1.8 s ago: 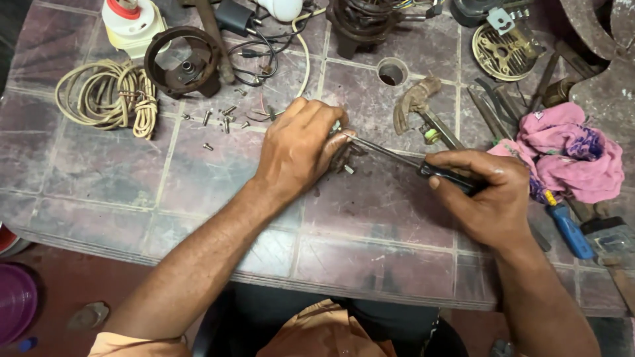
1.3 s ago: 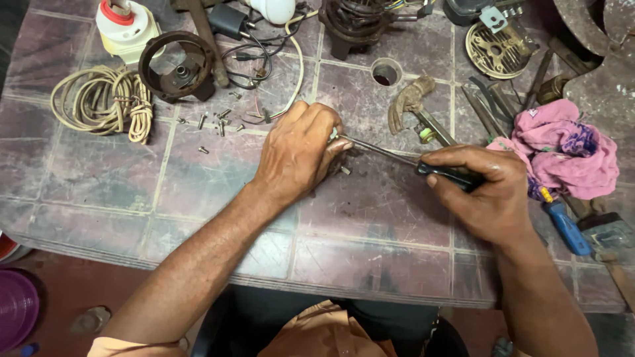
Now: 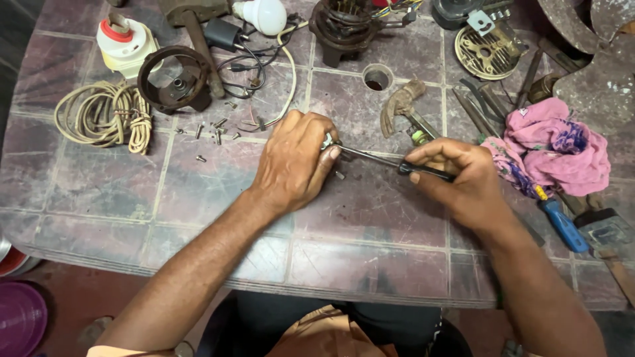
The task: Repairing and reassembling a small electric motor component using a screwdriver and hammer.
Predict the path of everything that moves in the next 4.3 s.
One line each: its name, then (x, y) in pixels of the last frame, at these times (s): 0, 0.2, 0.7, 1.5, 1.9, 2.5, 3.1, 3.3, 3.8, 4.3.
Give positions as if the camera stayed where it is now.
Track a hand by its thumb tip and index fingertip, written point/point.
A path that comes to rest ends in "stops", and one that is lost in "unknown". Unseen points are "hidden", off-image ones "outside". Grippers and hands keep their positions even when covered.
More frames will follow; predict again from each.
black-handled screwdriver: (403, 167) (421, 162) (420, 161) (406, 172) (406, 173) (403, 171) (400, 168) (403, 168) stops
left hand: (339, 150)/(332, 136) (333, 149)/(328, 127) (317, 157)/(327, 147) (332, 145)/(328, 136) (332, 151)/(330, 138) stops
right hand: (415, 179)/(413, 160) (432, 174)/(432, 155) (432, 174)/(432, 152) (419, 182)/(415, 162) (416, 185)/(411, 164) (404, 176)/(405, 155) (417, 173)/(412, 156) (427, 169)/(418, 157) (429, 166)/(419, 158) (437, 169)/(426, 158)

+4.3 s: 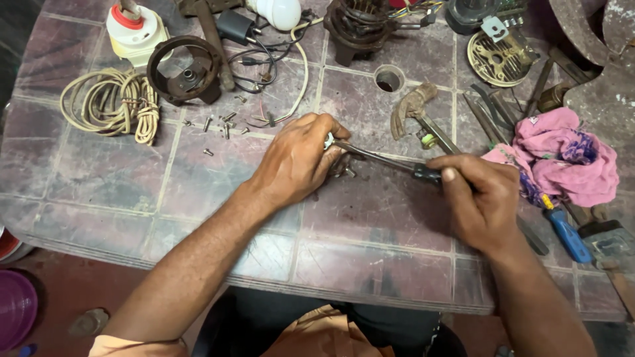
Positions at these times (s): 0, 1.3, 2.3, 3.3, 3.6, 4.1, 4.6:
black-handled screwdriver: (416, 171) (417, 166) (418, 164) (430, 174) (415, 177) (443, 189) (443, 189)
brown metal gearbox: (341, 163) (340, 164) (340, 163) (342, 163) (344, 162) (344, 170) (352, 178)
small silver metal bracket: (328, 141) (330, 142) (328, 141) (336, 149) (337, 150) (340, 149) (348, 161)
left hand: (340, 150)/(340, 134) (345, 151)/(339, 135) (344, 150)/(338, 134) (347, 156)/(342, 137) (346, 164)/(346, 133) (346, 164)/(349, 105) (352, 177)/(359, 108)
right hand: (445, 175)/(435, 163) (437, 176)/(445, 155) (436, 174)/(440, 158) (454, 180)/(450, 163) (430, 184)/(429, 164) (356, 152)/(354, 158) (358, 164)/(360, 162)

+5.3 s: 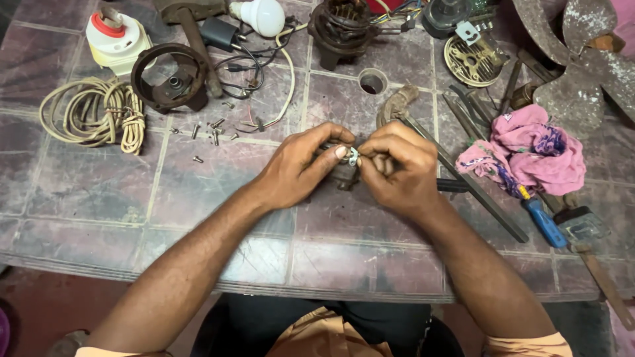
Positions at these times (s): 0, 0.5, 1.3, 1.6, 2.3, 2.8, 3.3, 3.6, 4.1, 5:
small silver metal bracket: (352, 156) (367, 158) (391, 163) (369, 147) (361, 156) (377, 138) (380, 127) (377, 137) (343, 152) (189, 84)
small screw: hidden hidden hidden hidden (352, 159) (333, 133) hidden hidden hidden (272, 126)
left hand: (342, 152)/(348, 139) (343, 151)/(348, 141) (345, 160)/(348, 143) (352, 166)/(354, 149) (349, 165)/(354, 151) (325, 140)/(333, 129) (276, 132)/(274, 122) (337, 142)/(328, 125) (348, 159)/(342, 137) (198, 85)/(187, 70)
right hand: (362, 155)/(362, 148) (368, 162)/(365, 157) (388, 177)/(381, 162) (370, 151)/(371, 127) (359, 156)/(370, 133) (380, 144)/(375, 125) (389, 130)/(382, 113) (387, 136)/(378, 119) (374, 145)/(373, 125) (385, 129)/(386, 113)

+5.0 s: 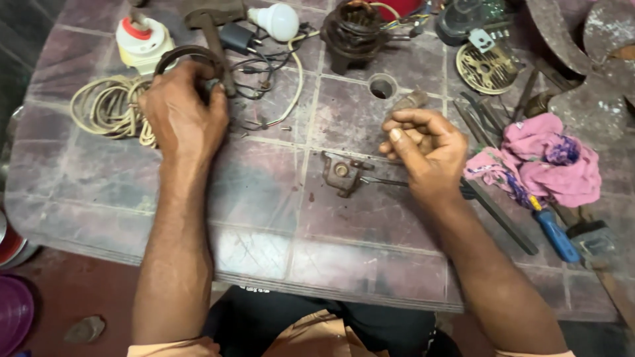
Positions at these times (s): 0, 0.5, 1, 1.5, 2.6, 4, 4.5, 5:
small silver metal bracket: (210, 85) (215, 85) (213, 85) (215, 87) (347, 152) hidden hidden hidden
left hand: (218, 87)/(209, 73) (218, 91)/(209, 74) (219, 90)/(207, 69) (212, 93)/(214, 77) (343, 160)/(338, 144) (344, 180)/(335, 140) (343, 186)/(337, 141) (339, 189)/(335, 143)
right hand: (396, 133)/(398, 117) (393, 134)/(396, 120) (392, 135)/(394, 121) (390, 137)/(390, 123) (357, 158)/(355, 139) (497, 43)/(500, 50) (518, 29)/(520, 36) (497, 45)/(517, 24)

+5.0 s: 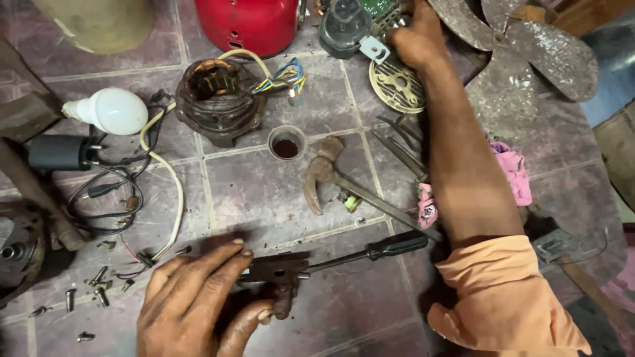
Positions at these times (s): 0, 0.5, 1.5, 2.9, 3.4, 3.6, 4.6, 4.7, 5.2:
small silver metal bracket: hidden hidden hidden (214, 232) (219, 252) (222, 254) (216, 244) (217, 244) (247, 229)
left hand: (270, 311)/(243, 256) (268, 309)/(242, 255) (259, 305)/(233, 261) (136, 228)/(199, 198) (177, 319)/(191, 216) (189, 324)/(194, 217) (162, 289)/(183, 219) (165, 287)/(185, 220) (213, 249)/(224, 222)
right hand: (388, 35)/(401, 6) (384, 39)/(396, 4) (395, 26)/(389, 2) (315, 194)/(290, 164) (306, 199)/(289, 190) (305, 201)/(288, 192) (303, 205)/(286, 194) (303, 205)/(286, 194) (299, 214)/(288, 203)

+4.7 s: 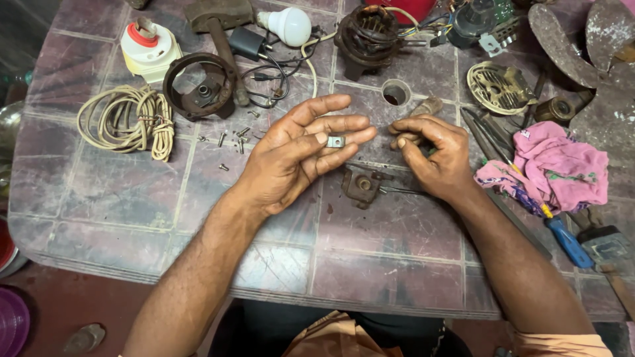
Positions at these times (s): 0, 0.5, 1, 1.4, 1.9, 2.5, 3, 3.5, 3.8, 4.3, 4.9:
black-handled screwdriver: (411, 193) (411, 193) (411, 193) (411, 193) (411, 193) (411, 193) (411, 193) (411, 193) (411, 193) (425, 192) (462, 186)
brown metal gearbox: (362, 185) (362, 185) (362, 185) (362, 185) (362, 185) (362, 185) (362, 185) (362, 185) (364, 185) (352, 185) (367, 165)
small silver metal bracket: (335, 142) (348, 150) (368, 179) (377, 174) (386, 180) (268, 103) (254, 111) (241, 118) stops
left hand: (326, 130)/(346, 99) (340, 138)/(351, 125) (363, 167)/(369, 158) (363, 166)/(383, 154) (374, 182)/(379, 169) (268, 113)/(269, 96) (211, 77)/(203, 75) (330, 139)/(320, 132) (356, 177)/(359, 147) (369, 193)/(365, 169) (366, 130)/(377, 145)
right hand: (404, 139)/(396, 126) (403, 140)/(400, 127) (362, 195)/(384, 163) (382, 179)/(394, 168) (388, 178)/(403, 169) (397, 155)/(415, 131) (402, 152)/(418, 131) (475, 129)/(475, 121) (443, 164)/(439, 159) (428, 204)/(414, 183) (430, 177)/(434, 151)

